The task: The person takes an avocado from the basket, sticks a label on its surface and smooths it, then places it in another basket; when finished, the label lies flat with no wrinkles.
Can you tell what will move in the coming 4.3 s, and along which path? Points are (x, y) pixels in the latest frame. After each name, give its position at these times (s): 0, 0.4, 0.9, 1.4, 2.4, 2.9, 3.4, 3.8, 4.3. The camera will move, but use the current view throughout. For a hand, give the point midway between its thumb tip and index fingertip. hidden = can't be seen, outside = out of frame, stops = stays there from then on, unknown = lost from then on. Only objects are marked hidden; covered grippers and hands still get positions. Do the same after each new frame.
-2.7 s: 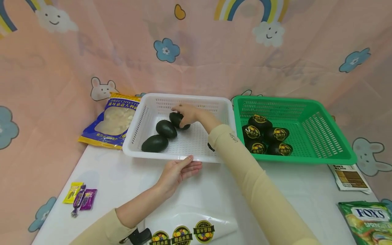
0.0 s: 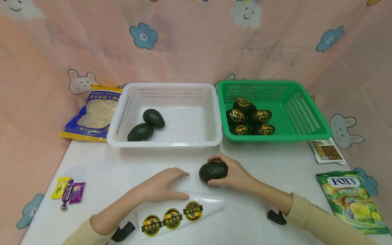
white label backing sheet: (179, 214) (180, 214) (185, 203) (190, 197) (194, 198) (194, 200) (196, 202) (197, 197) (197, 197)
round black and gold label: (193, 211) (193, 211) (198, 198) (204, 190) (208, 188) (207, 189) (212, 185) (213, 182) (208, 161)
round black and gold label: (172, 218) (172, 218) (178, 206) (186, 199) (188, 199) (188, 200) (188, 205) (189, 199) (189, 199)
round black and gold label: (151, 225) (151, 225) (157, 214) (168, 207) (168, 207) (166, 210) (169, 211) (169, 203) (169, 203)
left hand: (190, 186) (192, 200) (192, 196) (197, 192) (201, 188) (201, 190) (202, 197) (206, 179) (204, 166)
right hand: (209, 172) (211, 174) (212, 172) (212, 180) (214, 185) (214, 187) (217, 180) (216, 178) (216, 161)

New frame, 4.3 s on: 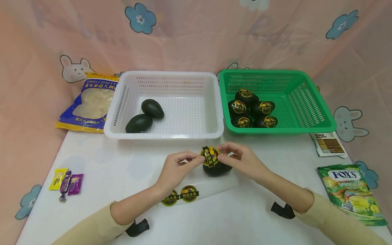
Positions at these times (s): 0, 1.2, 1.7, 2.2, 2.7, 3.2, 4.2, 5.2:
dark green avocado: (216, 166) (217, 165) (217, 165) (218, 166) (218, 166) (220, 166) (260, 110) (259, 113)
round black and gold label: (209, 157) (218, 163) (218, 165) (218, 167) (217, 167) (221, 166) (262, 110) (257, 109)
left hand: (205, 161) (211, 165) (210, 167) (221, 168) (220, 168) (223, 169) (261, 112) (229, 141)
right hand: (217, 155) (228, 164) (229, 165) (223, 162) (222, 163) (267, 132) (272, 135) (272, 135)

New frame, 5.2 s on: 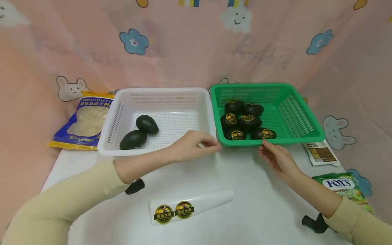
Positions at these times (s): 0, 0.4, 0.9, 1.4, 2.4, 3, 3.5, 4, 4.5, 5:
dark green avocado: (147, 125) (147, 125) (147, 125) (147, 125) (174, 119) (201, 175) stops
white label backing sheet: (191, 206) (191, 206) (191, 206) (191, 206) (191, 206) (191, 206) (191, 206) (191, 206) (192, 205) (202, 198)
round black and gold label: (184, 210) (184, 210) (184, 210) (184, 210) (184, 210) (184, 210) (184, 210) (184, 210) (184, 210) (198, 195)
round black and gold label: (164, 214) (164, 214) (164, 214) (164, 214) (164, 214) (164, 214) (164, 214) (164, 214) (164, 215) (177, 204)
left hand: (221, 152) (177, 159) (165, 152) (166, 152) (166, 152) (167, 150) (167, 145) (168, 144) (181, 206) (192, 200)
right hand: (264, 144) (233, 157) (168, 124) (142, 112) (168, 122) (198, 176) (200, 178) (199, 177) (200, 174) (204, 194)

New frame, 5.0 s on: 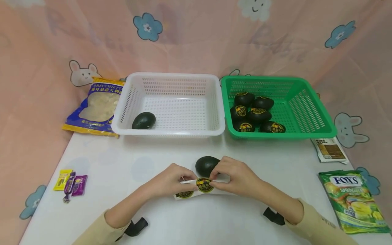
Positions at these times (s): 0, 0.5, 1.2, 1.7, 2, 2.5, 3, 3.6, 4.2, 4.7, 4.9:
dark green avocado: (208, 167) (208, 167) (208, 167) (210, 165) (210, 165) (211, 166) (210, 167) (212, 172) (255, 106) (259, 116) (260, 118)
white label backing sheet: (208, 188) (210, 192) (211, 201) stops
round black and gold label: (205, 185) (211, 170) (210, 168) (210, 166) (210, 167) (210, 169) (210, 169) (210, 172) (255, 105) (258, 115) (261, 117)
round black and gold label: (184, 193) (188, 200) (191, 211) stops
left hand: (199, 189) (202, 193) (202, 169) (204, 166) (203, 168) (204, 167) (213, 171) (214, 172) (259, 108) (261, 115) (262, 118)
right hand: (212, 184) (219, 170) (218, 166) (219, 165) (219, 164) (218, 165) (223, 157) (255, 137) stops

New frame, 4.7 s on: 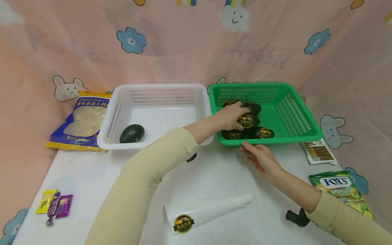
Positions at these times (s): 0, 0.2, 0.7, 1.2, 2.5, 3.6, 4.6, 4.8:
dark green avocado: (132, 134) (132, 134) (132, 134) (132, 134) (132, 134) (132, 134) (137, 131) (144, 121)
left hand: (249, 121) (250, 123) (250, 123) (251, 126) (167, 149) (156, 145) stops
right hand: (243, 145) (243, 145) (244, 145) (245, 144) (226, 155) (135, 120) (136, 131) (143, 122)

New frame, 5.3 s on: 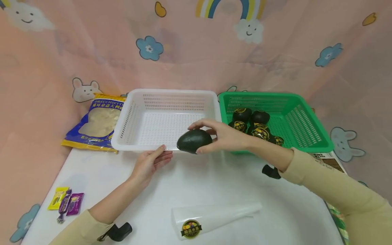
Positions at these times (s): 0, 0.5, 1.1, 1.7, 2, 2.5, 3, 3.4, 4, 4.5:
dark green avocado: (194, 141) (225, 174) (233, 173) (220, 177) (215, 178) stops
white label backing sheet: (212, 217) (212, 217) (215, 213) (221, 212) (223, 206) (222, 203) (222, 217) (233, 218) (233, 213) (233, 213)
round black and gold label: (191, 229) (191, 229) (192, 222) (199, 200) (202, 198) (204, 188) (209, 187) (214, 173) (213, 176) (214, 178)
left hand: (167, 148) (171, 153) (193, 215) (197, 203) (201, 198) (201, 193) (199, 200) (202, 207) (203, 183) (207, 180)
right hand: (194, 140) (225, 172) (228, 174) (216, 178) (210, 180) (210, 180) (217, 181) (224, 171) (221, 175) (224, 177)

